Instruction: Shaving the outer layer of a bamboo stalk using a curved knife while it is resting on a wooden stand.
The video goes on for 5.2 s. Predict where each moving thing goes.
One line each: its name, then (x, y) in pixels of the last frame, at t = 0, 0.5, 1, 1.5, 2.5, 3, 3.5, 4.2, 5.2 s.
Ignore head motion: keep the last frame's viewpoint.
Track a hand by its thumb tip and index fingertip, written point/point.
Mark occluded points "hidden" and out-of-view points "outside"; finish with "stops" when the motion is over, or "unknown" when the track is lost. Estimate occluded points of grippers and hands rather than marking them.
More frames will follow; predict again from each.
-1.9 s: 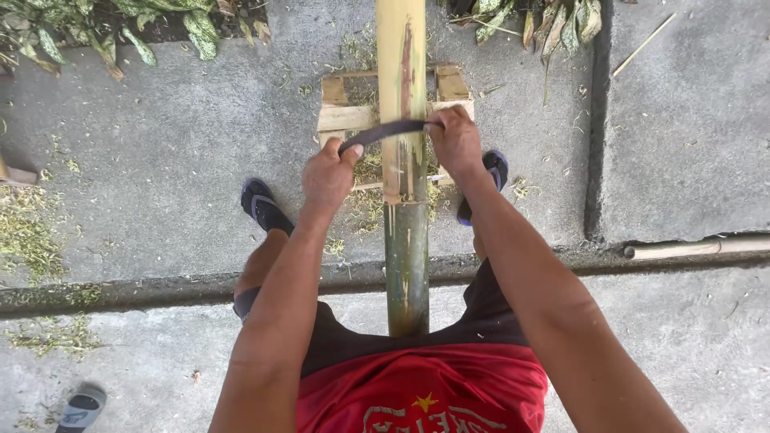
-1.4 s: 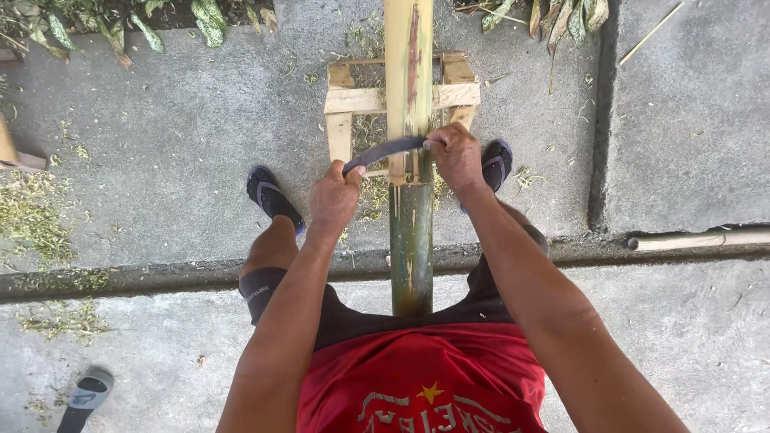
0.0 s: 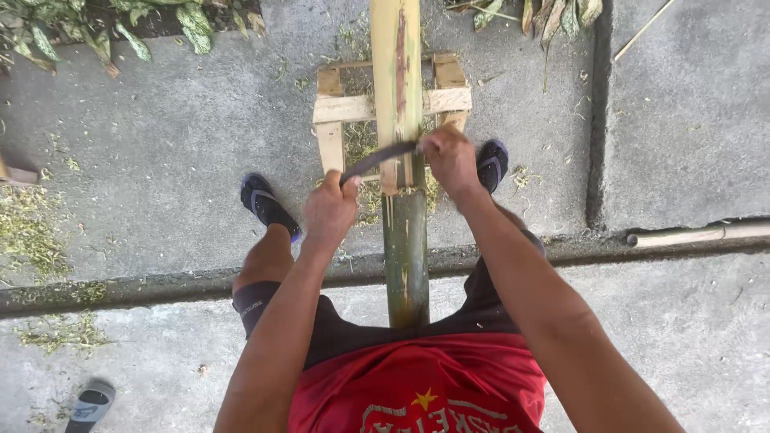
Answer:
curved steel knife: (378, 156) (384, 170) (382, 130) (384, 166) (375, 170) (372, 156) (377, 176) (404, 181) (402, 166)
left hand: (355, 178)/(344, 186) (362, 192)/(351, 200) (359, 154)/(348, 163) (358, 184)/(347, 191) (351, 192)/(339, 196) (346, 182)/(342, 188) (353, 194)/(343, 201) (369, 176)/(366, 178) (385, 194)/(384, 198)
right hand: (426, 140)/(422, 144) (433, 149)/(430, 156) (428, 116)/(426, 126) (431, 153)/(428, 155) (428, 159)/(424, 167) (423, 150)/(423, 157) (431, 185)/(432, 185) (525, 220)/(534, 215) (525, 217)/(533, 211)

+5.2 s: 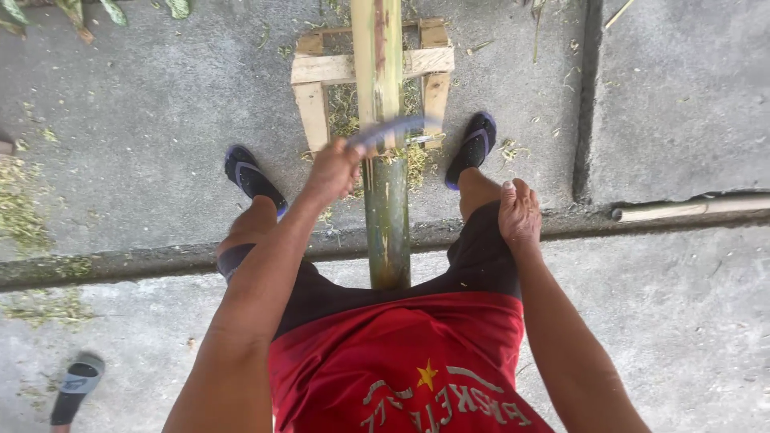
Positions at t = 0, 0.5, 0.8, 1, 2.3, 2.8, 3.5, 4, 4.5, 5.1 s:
curved steel knife: (386, 127) (362, 92) (399, 138) (387, 110) (393, 138) (383, 119) (391, 122) (371, 104) (366, 91) (377, 88)
left hand: (369, 155)/(368, 161) (351, 134)/(355, 138) (370, 160)/(368, 165) (359, 126)/(354, 130) (366, 148)/(357, 150) (367, 144)/(355, 146) (373, 146)/(367, 153) (361, 139)/(358, 143) (351, 137)/(354, 137) (356, 111)/(351, 116)

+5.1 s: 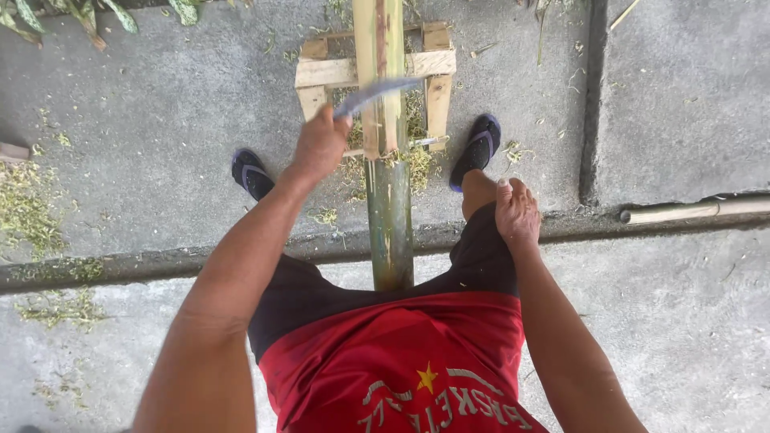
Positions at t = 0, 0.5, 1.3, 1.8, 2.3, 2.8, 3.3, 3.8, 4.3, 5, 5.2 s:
curved steel knife: (373, 90) (390, 145) (390, 132) (392, 135) (401, 139) (373, 120) (387, 151) (377, 118) (379, 115) (377, 128) (377, 141)
left hand: (352, 113)/(347, 118) (357, 137)/(370, 119) (366, 150)/(362, 155) (373, 149)/(370, 156) (372, 150)/(372, 150) (341, 127)/(339, 126) (363, 167)/(366, 165) (352, 142)/(351, 150) (352, 143)/(354, 151) (359, 145)/(350, 153) (358, 144)/(349, 149)
right hand: (503, 180)/(511, 178) (502, 179)/(514, 179) (502, 175)/(514, 175) (504, 175)/(513, 176) (507, 176)/(511, 179) (505, 177)/(510, 180) (503, 180)/(513, 178) (499, 175)/(508, 174) (498, 174)/(508, 175) (410, 125)/(420, 125) (413, 121)/(420, 127)

